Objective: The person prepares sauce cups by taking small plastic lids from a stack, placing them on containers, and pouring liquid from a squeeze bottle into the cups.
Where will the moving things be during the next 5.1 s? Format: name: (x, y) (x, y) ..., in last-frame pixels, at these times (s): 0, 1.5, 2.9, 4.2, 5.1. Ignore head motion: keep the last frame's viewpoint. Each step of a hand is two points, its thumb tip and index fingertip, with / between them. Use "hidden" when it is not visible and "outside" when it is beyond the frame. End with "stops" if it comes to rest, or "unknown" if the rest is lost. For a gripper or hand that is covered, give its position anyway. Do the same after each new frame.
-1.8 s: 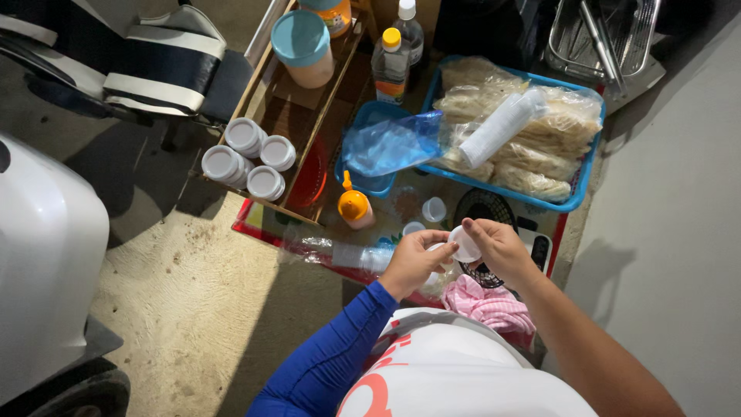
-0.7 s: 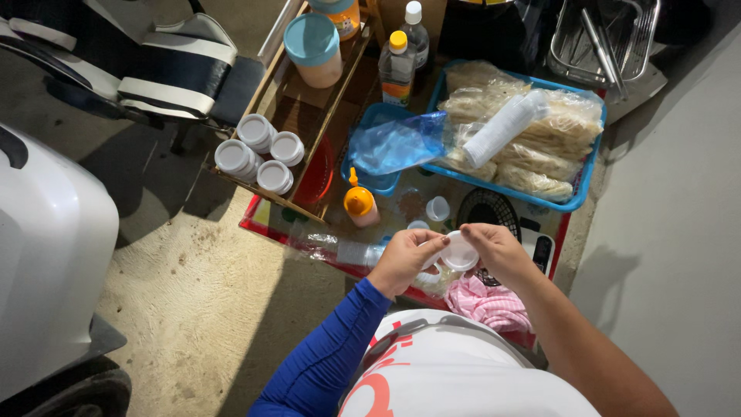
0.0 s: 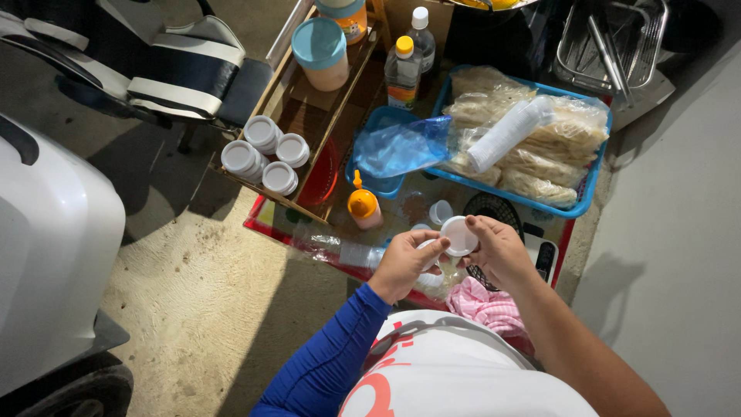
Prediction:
white plastic lid: (459, 235) (457, 252) (280, 172) (286, 169) (286, 169)
white plastic lid: (428, 247) hidden (349, 297) (476, 272) (492, 302)
small plastic sauce cup: (420, 229) (420, 229) (420, 229) (432, 226) (499, 252)
left hand: (445, 240)/(451, 241) (441, 241)/(445, 246) (350, 275)/(360, 265) (434, 226)/(428, 223) (489, 250)/(486, 247)
right hand: (475, 220)/(460, 230) (461, 228)/(450, 239) (299, 159)/(308, 163) (479, 292)/(484, 290) (514, 261)/(521, 253)

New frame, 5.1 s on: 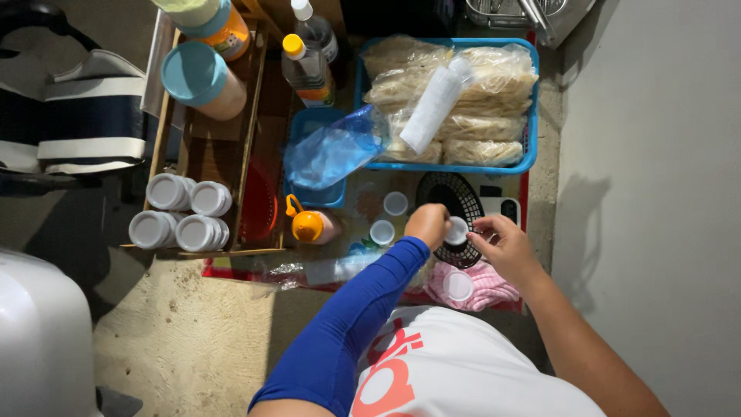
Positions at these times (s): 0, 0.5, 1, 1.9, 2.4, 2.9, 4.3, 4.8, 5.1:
small plastic sauce cup: (395, 204) (412, 211) (431, 219) (444, 217) stops
small plastic sauce cup: hidden hidden hidden (419, 223) (445, 233) (445, 241) (443, 188) stops
small plastic sauce cup: hidden hidden hidden (411, 223) (436, 232) (432, 241) (384, 198) stops
left hand: (448, 225)/(446, 221) (398, 212)/(393, 193) (437, 231)/(430, 203) (426, 236)/(412, 207) (448, 248)/(439, 219) (442, 258)/(435, 226) (373, 237)/(359, 230) (333, 223)/(295, 211) (355, 246)/(319, 216)
right hand: (470, 237)/(476, 226) (500, 257)/(504, 248) (459, 250)/(465, 214) (455, 223)/(459, 217) (450, 235)/(443, 223) (450, 247)/(442, 233) (470, 233)/(466, 229) (438, 258)/(430, 250) (412, 263)/(396, 260)

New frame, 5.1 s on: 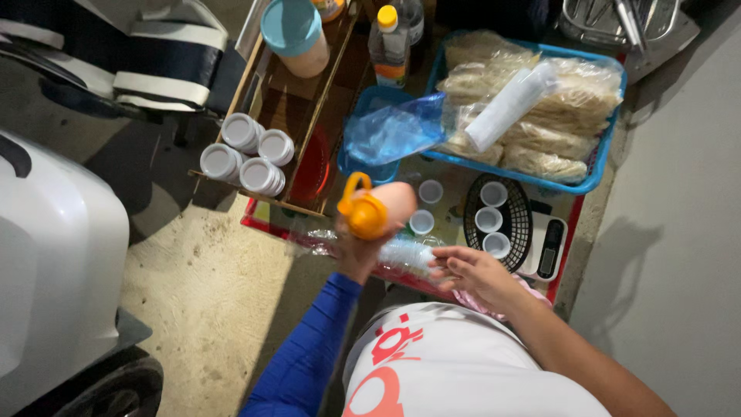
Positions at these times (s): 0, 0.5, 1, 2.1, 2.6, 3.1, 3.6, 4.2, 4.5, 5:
squeeze bottle with orange cap: (380, 211) (559, 233) (572, 247) (571, 247) (573, 246) (573, 247) (573, 244) stops
left hand: (400, 231)/(369, 196) (479, 279)/(459, 207) (474, 249)/(476, 239) (458, 249)/(463, 240) stops
right hand: (451, 259)/(434, 254) (597, 240)/(555, 212) (573, 254)/(597, 231) (551, 266)/(601, 229) (551, 263)/(604, 229) (553, 265)/(603, 227) (548, 261)/(603, 226) (551, 261)/(600, 224) stops

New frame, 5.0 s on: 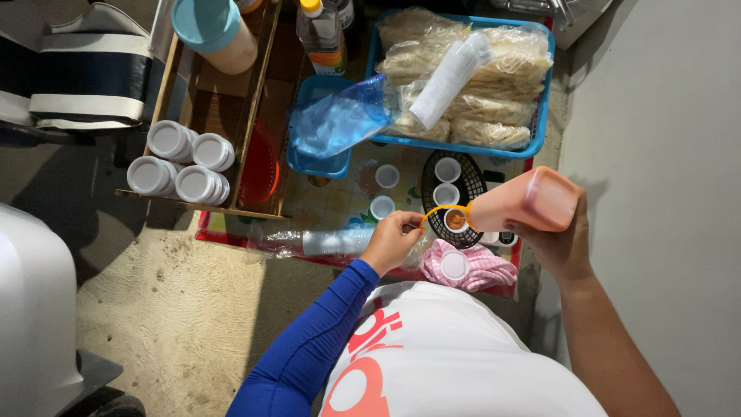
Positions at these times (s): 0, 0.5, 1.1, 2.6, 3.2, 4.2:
squeeze bottle with orange cap: (522, 203) (521, 201) (521, 201) (507, 175) (505, 170) (498, 171)
left hand: (420, 231)/(423, 220) (420, 230)/(423, 219) (419, 231)/(422, 220) (410, 206)/(412, 197) (410, 203)/(411, 194) (404, 210)/(407, 201)
right hand: (508, 225)/(548, 182) (508, 224)/(548, 179) (508, 224)/(545, 180) (493, 196)/(532, 156) (491, 191)/(528, 153) (485, 193)/(520, 150)

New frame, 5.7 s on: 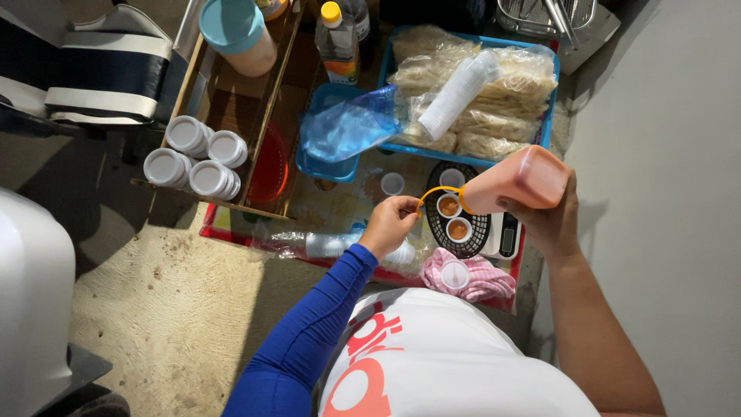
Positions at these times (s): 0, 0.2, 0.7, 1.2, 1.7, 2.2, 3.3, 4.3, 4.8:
squeeze bottle with orange cap: (514, 183) (514, 181) (517, 158) (511, 154) (514, 152) (513, 154) (504, 183) (516, 210) (514, 207)
left hand: (417, 214)/(419, 205) (417, 212)/(419, 202) (416, 189)/(419, 181) (415, 188)/(418, 179) (416, 187)/(419, 179) (417, 188)/(419, 180) (411, 210)/(414, 202) (422, 231)/(426, 223) (419, 227)/(425, 219)
right hand: (500, 201)/(539, 165) (501, 200)/(540, 162) (502, 178)/(545, 139) (493, 173)/(533, 137) (497, 172)/(533, 135) (496, 173)/(535, 137) (489, 200)/(529, 164) (506, 224)/(535, 190) (505, 221)/(537, 188)

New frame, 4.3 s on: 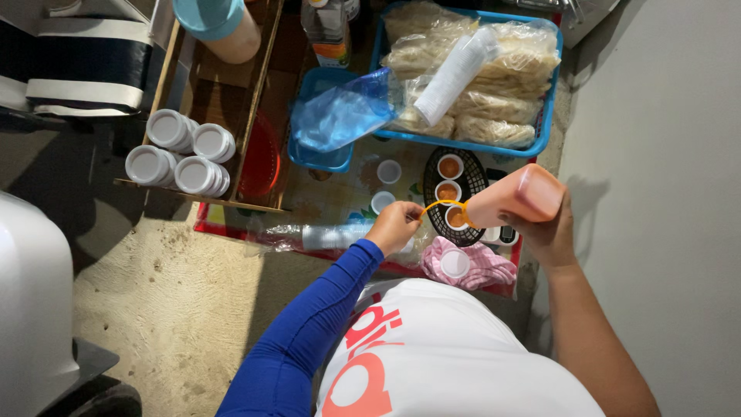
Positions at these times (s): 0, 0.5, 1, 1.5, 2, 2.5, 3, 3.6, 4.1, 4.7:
squeeze bottle with orange cap: (514, 199) (511, 196) (475, 148) (421, 130) (414, 129) (411, 127) (414, 128) (402, 161) (391, 167) (392, 167)
left hand: (419, 223)/(422, 214) (416, 219)/(421, 211) (380, 183)/(386, 173) (349, 180)/(348, 171) (348, 180)/(348, 171) (347, 180)/(347, 171) (347, 181)/(348, 172) (339, 215)/(340, 206) (337, 222)/(338, 212) (337, 224)/(339, 214)
right hand: (504, 214)/(533, 179) (502, 211)/(535, 176) (465, 163)/(499, 118) (410, 152)/(435, 111) (403, 151)/(426, 111) (402, 150)/(424, 110) (404, 151)/(426, 109) (397, 182)/(413, 139) (383, 187)/(401, 148) (385, 187)/(402, 148)

